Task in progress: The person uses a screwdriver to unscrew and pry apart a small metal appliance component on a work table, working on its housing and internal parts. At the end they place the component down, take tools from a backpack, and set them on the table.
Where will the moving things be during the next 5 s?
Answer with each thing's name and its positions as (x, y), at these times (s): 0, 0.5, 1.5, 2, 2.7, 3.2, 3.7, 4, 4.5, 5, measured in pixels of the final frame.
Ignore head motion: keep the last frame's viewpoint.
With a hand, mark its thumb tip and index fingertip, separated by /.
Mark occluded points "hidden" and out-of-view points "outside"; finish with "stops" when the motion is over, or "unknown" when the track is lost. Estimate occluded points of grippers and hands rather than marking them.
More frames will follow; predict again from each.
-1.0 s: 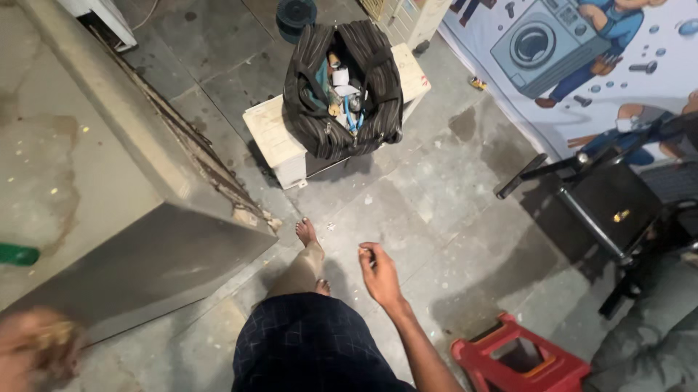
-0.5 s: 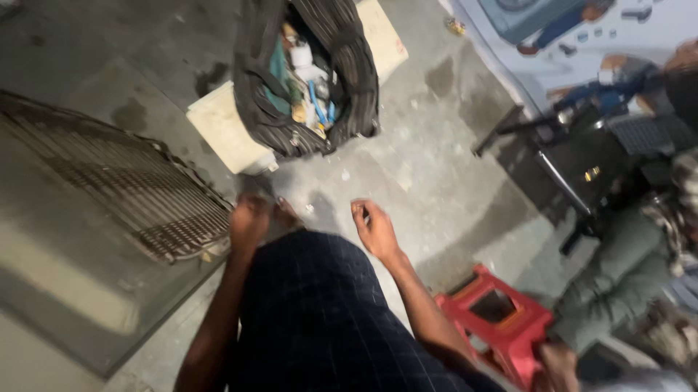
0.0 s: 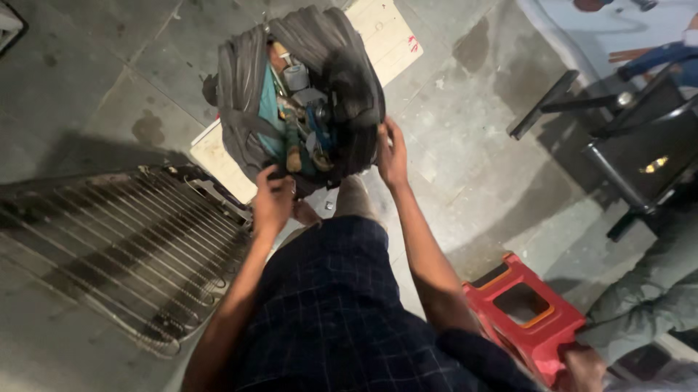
dark striped backpack: (302, 98) (296, 101) (293, 113) (291, 112) (290, 120) (292, 119) (294, 117) (293, 112) (293, 113) (291, 118)
metal wrenches: hidden hidden hidden hidden hidden (354, 87) (352, 81) (369, 88) (368, 97) (365, 101)
left hand: (294, 165)/(273, 148) (421, 30)/(423, 21) (364, 77)/(368, 54) (363, 98)/(361, 98) (356, 95)/(355, 97) (357, 96)/(357, 98) (360, 93)/(358, 98) (359, 94)/(357, 99) (360, 95)/(360, 95) (363, 108)/(360, 82)
right hand: (377, 115)/(382, 101) (318, 112)/(314, 100) (356, 77)/(359, 65) (364, 55)/(344, 42) (340, 84)/(348, 77) (340, 76)/(334, 67) (343, 78)/(343, 83) (360, 81)/(360, 86) (363, 94)/(359, 93) (354, 88)/(365, 87)

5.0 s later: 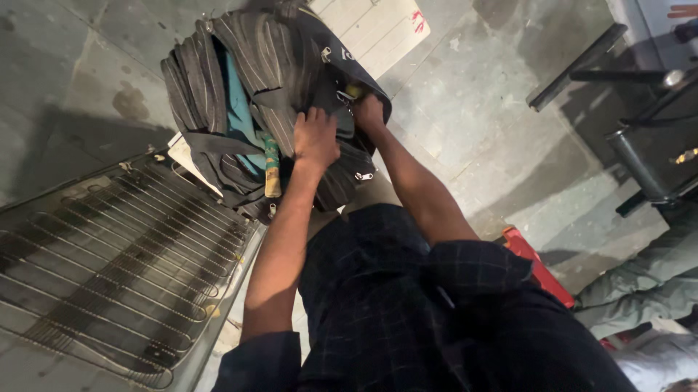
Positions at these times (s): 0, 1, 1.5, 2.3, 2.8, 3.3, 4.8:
dark striped backpack: (273, 111) (264, 130) (273, 123) (276, 115) (277, 116) (275, 115) (224, 171)
metal wrenches: (353, 109) (344, 130) hidden hidden hidden hidden (241, 281)
left hand: (347, 131)/(343, 98) (344, 123)/(345, 99) (344, 162)/(335, 156) (346, 148)/(339, 142) (347, 140)/(341, 127) (352, 131)/(345, 123) (223, 262)/(239, 243)
right hand: (341, 86)/(356, 82) (339, 111)/(333, 102) (338, 101)/(340, 106) (319, 85)/(321, 96) (323, 82)/(328, 79) (322, 74)/(330, 76) (238, 323)/(209, 293)

